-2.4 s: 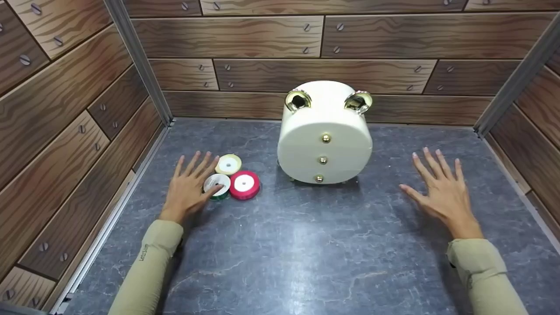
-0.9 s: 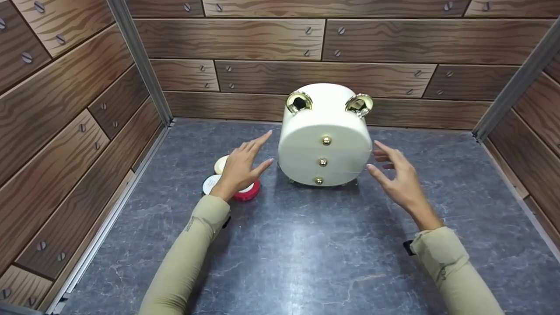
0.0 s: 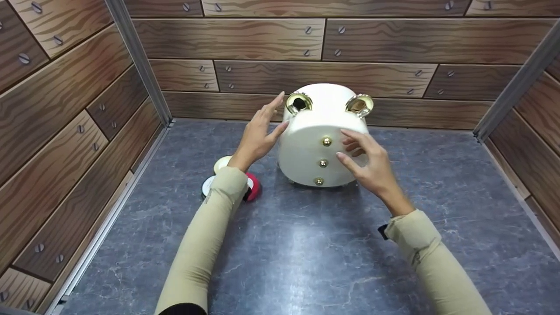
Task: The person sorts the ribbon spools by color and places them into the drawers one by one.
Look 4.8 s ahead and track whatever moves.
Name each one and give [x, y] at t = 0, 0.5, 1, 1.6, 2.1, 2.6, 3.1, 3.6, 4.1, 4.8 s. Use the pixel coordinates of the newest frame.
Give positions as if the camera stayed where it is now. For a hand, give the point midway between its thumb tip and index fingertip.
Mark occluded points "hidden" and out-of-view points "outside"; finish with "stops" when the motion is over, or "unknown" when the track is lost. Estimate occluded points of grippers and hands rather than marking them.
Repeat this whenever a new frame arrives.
cream arched top drawer with gold knob: [326, 139] [326, 139] [326, 139] [325, 140] [325, 141] [325, 145] [326, 150] [326, 154] [327, 159] [327, 163]
left hand: [295, 115] [307, 106] stops
right hand: [346, 148] [336, 145] [331, 148] [332, 148] [332, 150] [332, 154] [331, 158] [333, 163] [334, 169] [334, 172]

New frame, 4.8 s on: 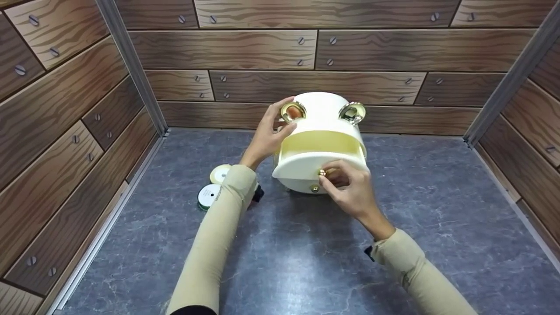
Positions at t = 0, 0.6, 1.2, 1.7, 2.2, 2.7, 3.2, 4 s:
left hand: [303, 117] [300, 118] [255, 153] [224, 196] [223, 208] [223, 200] [223, 202] [222, 193]

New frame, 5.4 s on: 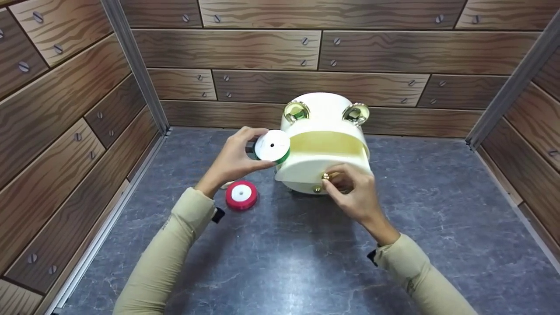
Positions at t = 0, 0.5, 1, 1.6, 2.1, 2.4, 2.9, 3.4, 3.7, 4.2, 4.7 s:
cream arched top drawer with gold knob: [324, 172] [324, 174] [323, 174] [324, 174] [324, 174] [324, 173] [324, 172] [324, 168] [324, 164] [324, 158] [324, 152]
green ribbon spool: [272, 147] [285, 147] [291, 151] [298, 153] [303, 156] [302, 152] [302, 152] [302, 152] [302, 152] hidden hidden
left hand: [282, 153] [293, 152] [298, 157] [300, 156] [299, 155] [296, 141] [295, 127] stops
right hand: [332, 182] [331, 183] [330, 184] [331, 184] [331, 183] [331, 182] [331, 181] [331, 176] [331, 173] [330, 166] [330, 160]

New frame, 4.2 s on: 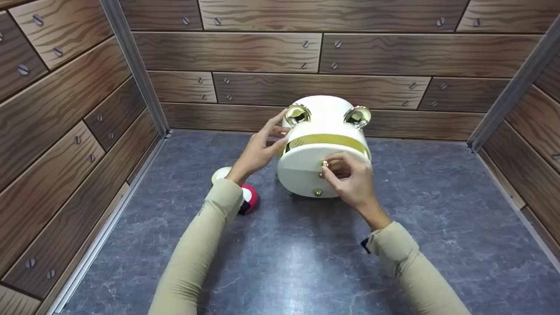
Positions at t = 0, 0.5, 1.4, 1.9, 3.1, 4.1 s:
right hand: [331, 170] [331, 163] [331, 158] [331, 158] [329, 179] [328, 181]

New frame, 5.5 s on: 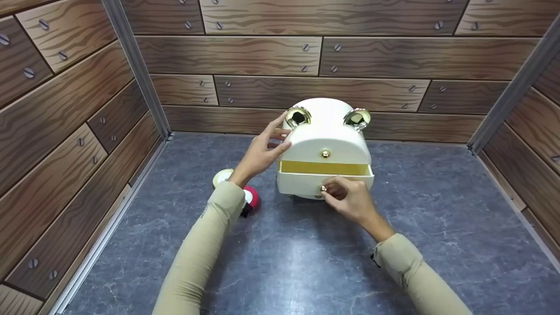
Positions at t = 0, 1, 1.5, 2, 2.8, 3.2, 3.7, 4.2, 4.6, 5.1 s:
cream rectangular middle drawer with gold knob: [324, 186] [325, 194] stops
left hand: [297, 133] [297, 133] [297, 133] [295, 136] [253, 191] [255, 203] [253, 202] [255, 204] [254, 207] [259, 195]
right hand: [329, 193] [330, 204] stops

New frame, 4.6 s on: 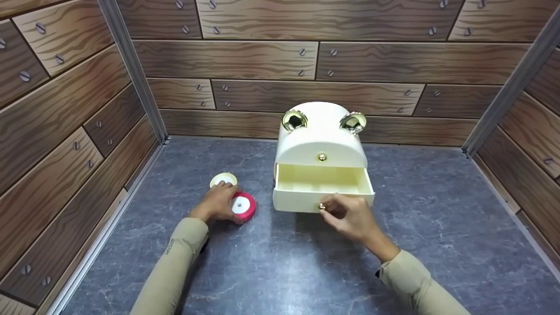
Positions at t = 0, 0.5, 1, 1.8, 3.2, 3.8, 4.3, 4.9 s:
red ribbon spool: [241, 207] [244, 194] [247, 177] [263, 171] [279, 174] [285, 176] [289, 182] [290, 181]
left hand: [251, 211] [256, 199] [258, 181] [272, 173] [286, 177] [292, 181] [294, 181] [296, 184]

